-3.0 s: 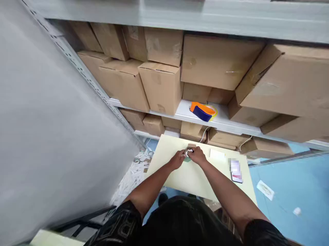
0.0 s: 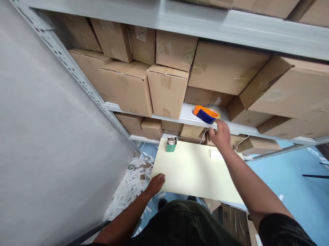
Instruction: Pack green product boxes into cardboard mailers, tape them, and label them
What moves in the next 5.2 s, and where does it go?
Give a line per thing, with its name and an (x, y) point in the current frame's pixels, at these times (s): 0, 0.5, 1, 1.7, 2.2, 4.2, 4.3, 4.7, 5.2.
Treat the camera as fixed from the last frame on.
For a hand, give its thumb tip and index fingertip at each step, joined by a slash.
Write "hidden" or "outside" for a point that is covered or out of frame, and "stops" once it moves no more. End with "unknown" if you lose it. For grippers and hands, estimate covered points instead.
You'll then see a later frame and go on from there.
orange and blue tape dispenser: (206, 114) (209, 139) (212, 169) (216, 170) stops
left hand: (164, 179)/(166, 178) (163, 189)/(165, 187) (171, 191)/(173, 189) outside/(167, 241) outside unknown
right hand: (209, 129)/(211, 122) (212, 150)/(214, 142) (216, 178)/(215, 173) (201, 189)/(198, 180) outside unknown

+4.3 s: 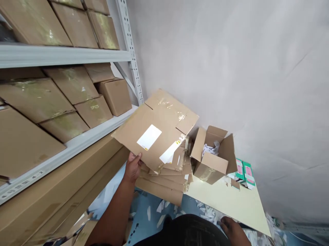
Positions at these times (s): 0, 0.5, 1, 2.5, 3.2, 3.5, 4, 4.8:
cardboard mailer box with white labels: (156, 130) (213, 146) outside outside outside outside hidden hidden
left hand: (142, 153)/(140, 147) (183, 174)/(178, 159) outside/(316, 237) outside outside outside outside unknown
right hand: (220, 221)/(222, 226) (270, 225)/(262, 216) outside unknown

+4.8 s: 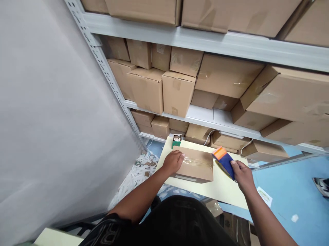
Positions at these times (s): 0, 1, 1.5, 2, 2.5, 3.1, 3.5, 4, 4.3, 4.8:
orange and blue tape dispenser: hidden (199, 159) (197, 159) (193, 160) (198, 160) (247, 179) (241, 180) (247, 180) (254, 176) (251, 170)
cardboard mailer box with white labels: (193, 165) (189, 170) (191, 168) (191, 169) (193, 167) (207, 166) (206, 164) (202, 164) stops
left hand: (184, 154)/(185, 159) (159, 151)/(162, 153) (170, 157)/(169, 154) (179, 154)/(180, 146) (180, 152)/(180, 145) (178, 155)/(178, 148) (189, 156)/(195, 151) (207, 158)/(209, 150) stops

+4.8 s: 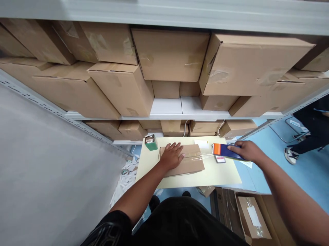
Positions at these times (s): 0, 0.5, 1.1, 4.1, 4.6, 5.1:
orange and blue tape dispenser: (227, 152) (208, 160) (212, 159) (212, 174) stops
cardboard mailer box with white labels: (182, 161) (177, 163) (177, 164) (180, 167) stops
left hand: (183, 155)/(184, 147) (175, 160)/(176, 151) (175, 160)/(177, 151) (155, 175)/(156, 172) (158, 176)/(157, 174) (151, 173)/(152, 170)
right hand: (228, 147)/(236, 153) (203, 154)/(209, 158) (208, 154)/(214, 155) (199, 172)/(198, 167) (199, 174)/(200, 171) (199, 175)/(197, 172)

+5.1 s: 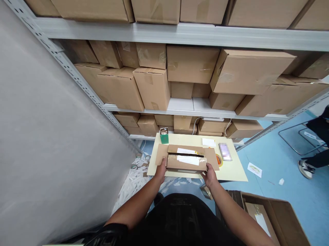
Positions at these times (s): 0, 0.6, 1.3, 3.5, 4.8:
cardboard mailer box with white labels: (187, 159) (188, 162) (188, 159) outside outside
left hand: (164, 157)/(164, 157) (167, 168)/(162, 161) (171, 159)/(176, 146) unknown
right hand: (206, 164)/(204, 162) (205, 169)/(206, 169) (206, 173)/(206, 169) outside outside

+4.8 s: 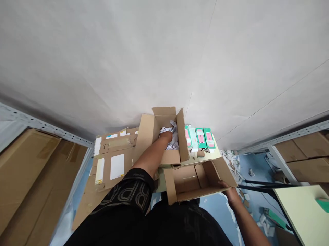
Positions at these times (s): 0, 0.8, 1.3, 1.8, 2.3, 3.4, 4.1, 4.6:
green product box: (324, 205) (324, 205) (324, 205) (324, 205) (324, 205) outside outside outside
cardboard mailer box with white labels: (198, 180) (210, 179) (238, 207) outside outside outside outside outside
crumpled white packing paper: (168, 135) (194, 179) (204, 177) (262, 201) outside outside stops
left hand: (176, 138)/(174, 136) (201, 193)/(201, 175) (202, 213)/(197, 187) (260, 213)/(260, 193) outside outside outside outside
right hand: (219, 182)/(219, 178) (219, 181)/(217, 176) (243, 202)/(240, 197) unknown

